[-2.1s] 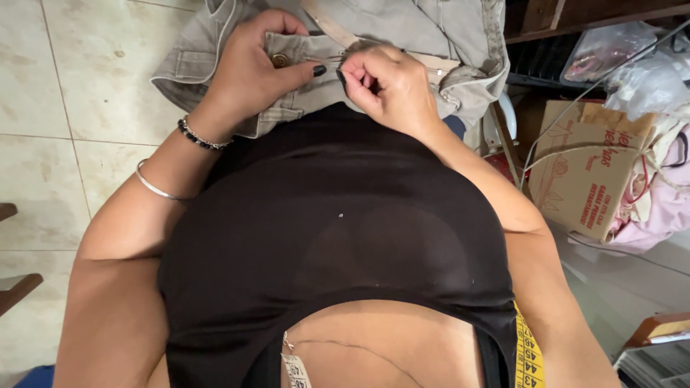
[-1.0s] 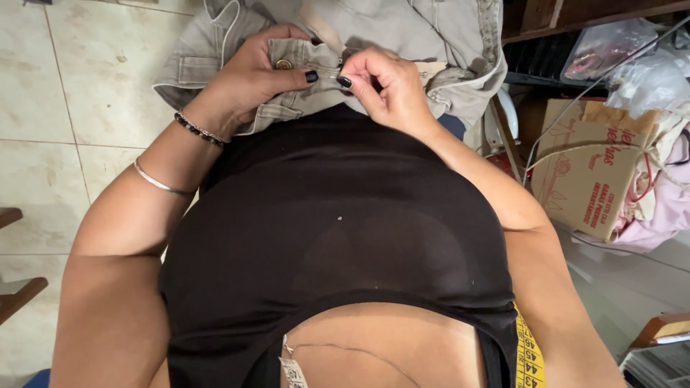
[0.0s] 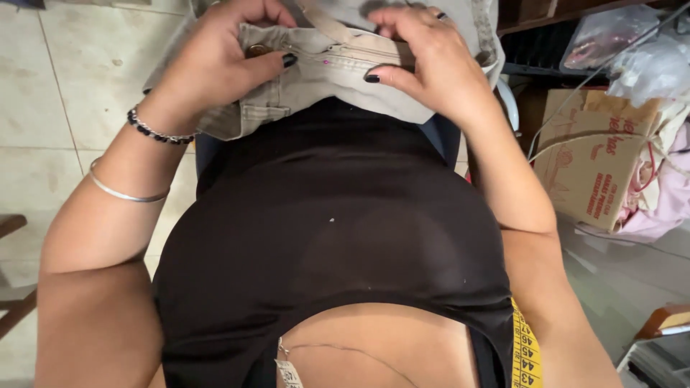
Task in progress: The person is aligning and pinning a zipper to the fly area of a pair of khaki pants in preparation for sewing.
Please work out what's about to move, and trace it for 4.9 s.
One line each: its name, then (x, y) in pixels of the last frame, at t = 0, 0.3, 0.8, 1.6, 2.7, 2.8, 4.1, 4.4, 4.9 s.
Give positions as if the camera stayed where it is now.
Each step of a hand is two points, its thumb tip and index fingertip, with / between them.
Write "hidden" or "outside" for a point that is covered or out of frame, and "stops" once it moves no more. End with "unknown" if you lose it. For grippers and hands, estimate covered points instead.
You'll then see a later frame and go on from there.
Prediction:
khaki pants: (334, 56) (338, 55) (356, 60) (350, 63) (345, 62) (344, 62) (346, 47) (349, 44) (349, 42)
beige zipper: (354, 43) (347, 45) (376, 52) (365, 63) (353, 66) (352, 64) (399, 80) (411, 76) (407, 91)
left hand: (281, 57)/(291, 30) (281, 50)/(271, 35) (350, 16)/(366, 15) (356, 46)/(352, 56) (351, 46)/(358, 63) (350, 44)/(360, 58) (386, 100)/(397, 77) (415, 82)/(419, 67) (420, 84)/(421, 82)
right hand: (367, 74)/(374, 23) (386, 77)/(398, 65) (419, 51)/(401, 48) (415, 64)/(414, 68) (392, 64)/(391, 61) (388, 62)/(386, 57) (447, 96)/(455, 79) (463, 83)/(459, 79) (473, 98)/(468, 96)

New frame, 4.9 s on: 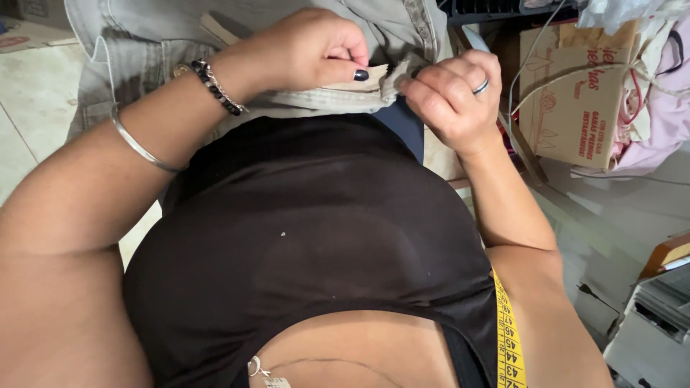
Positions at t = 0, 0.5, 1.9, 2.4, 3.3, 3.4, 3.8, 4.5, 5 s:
khaki pants: (264, 48) (263, 51) (267, 55) (269, 47) (258, 76) (261, 75) (260, 75) (260, 67) (265, 71)
beige zipper: (345, 83) (349, 93) (366, 52) (336, 68) (273, 71) (275, 70) (271, 62) (255, 47) (264, 49)
left hand: (356, 73)/(358, 70) (358, 100)/(351, 96) (334, 50)/(333, 51) (323, 85)/(299, 81) (254, 45)/(266, 58) (255, 44)/(275, 49) (257, 93)/(249, 64) (247, 86)/(249, 43) (263, 87)/(267, 38)
right hand: (408, 81)/(403, 79) (390, 103)/(391, 101) (403, 50)/(401, 62) (419, 63)/(407, 61) (310, 71)/(304, 52) (315, 69)/(311, 36) (305, 70)/(313, 65) (281, 51)/(274, 46) (288, 52)/(288, 49)

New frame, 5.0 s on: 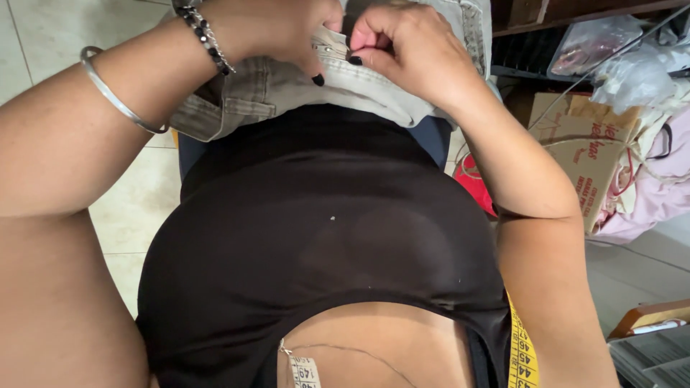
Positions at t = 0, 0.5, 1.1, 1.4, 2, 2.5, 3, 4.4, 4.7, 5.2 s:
beige zipper: (332, 45) (323, 45) (327, 46) (335, 48) (353, 59) (355, 59) (356, 56) (372, 65) stops
left hand: (317, 80)/(331, 36) (305, 80)/(321, 36) (317, 65)/(313, 51) (329, 77)/(331, 47) (334, 80)/(323, 50) (341, 73)/(324, 54) (340, 69)/(327, 58) (365, 90)/(346, 57) (365, 94)/(365, 66) (367, 89)/(358, 64)
right hand: (358, 53)/(360, 50) (349, 53)/(346, 49) (352, 56)/(349, 51) (352, 57)/(350, 53) (385, 59)/(387, 57) (387, 58)/(391, 55) (377, 73)/(385, 64) (404, 80)/(397, 59) (405, 73)/(398, 57) (398, 72)/(391, 53)

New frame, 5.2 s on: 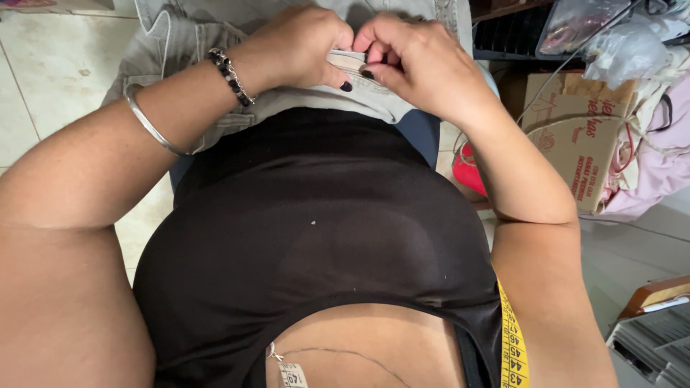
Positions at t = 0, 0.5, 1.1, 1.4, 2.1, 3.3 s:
left hand: (346, 87)/(334, 63) (340, 85)/(324, 62) (327, 70)/(331, 65) (316, 53)/(328, 54) (316, 76)/(321, 61) (304, 69)/(315, 61)
right hand: (371, 68)/(361, 50) (374, 68)/(364, 52) (362, 81)/(365, 35) (363, 79)/(365, 35) (365, 76)/(358, 42) (351, 77)/(346, 42)

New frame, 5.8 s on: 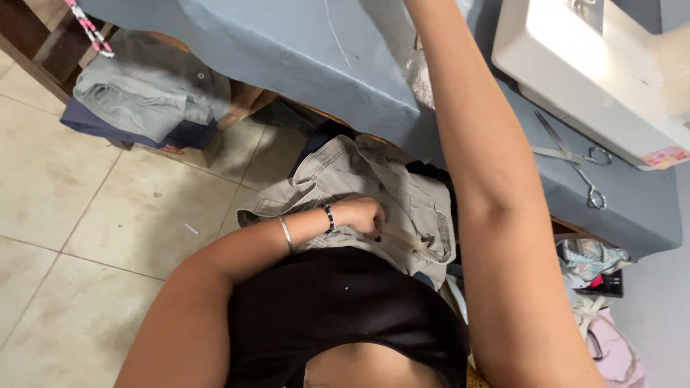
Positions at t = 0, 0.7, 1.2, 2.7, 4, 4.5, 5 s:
khaki pants: (367, 199) (357, 223) (356, 235) (357, 231) (367, 226) stops
beige zipper: (397, 234) (386, 229) (386, 237) (390, 234) (392, 231) (414, 235) (399, 251)
straight sewing pin: hidden (407, 236) (398, 247) (399, 243) hidden hidden hidden
left hand: (378, 239)/(374, 231) (375, 236)/(366, 226) (374, 243)/(371, 240) (377, 242)/(373, 239) (367, 227)/(383, 235) (402, 234)/(391, 230) (395, 249)/(393, 251)

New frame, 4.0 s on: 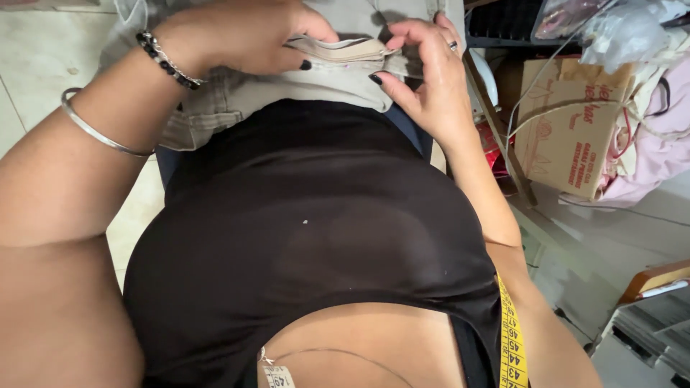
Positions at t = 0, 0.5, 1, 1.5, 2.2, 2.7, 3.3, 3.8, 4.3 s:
khaki pants: (291, 56) (293, 47) (292, 48) (280, 50) (276, 48) stops
beige zipper: (336, 51) (377, 44) (364, 74) (369, 70) (373, 59) (384, 73) (380, 77) (379, 70) (374, 110)
left hand: (295, 56)/(330, 57) (362, 44)/(339, 44) (356, 73)/(356, 75) (367, 88)/(355, 77) (362, 64)/(368, 65) (374, 71)/(375, 72) (367, 75)/(342, 78) (367, 79)/(358, 79) (354, 108)/(370, 112)
right hand: (375, 70)/(394, 32) (399, 67)/(407, 46) (396, 69)/(412, 71) (401, 75)/(413, 90) (398, 82)/(405, 77) (399, 81)/(409, 78) (401, 83)/(410, 88) (401, 87)/(407, 87) (396, 85)/(393, 97)

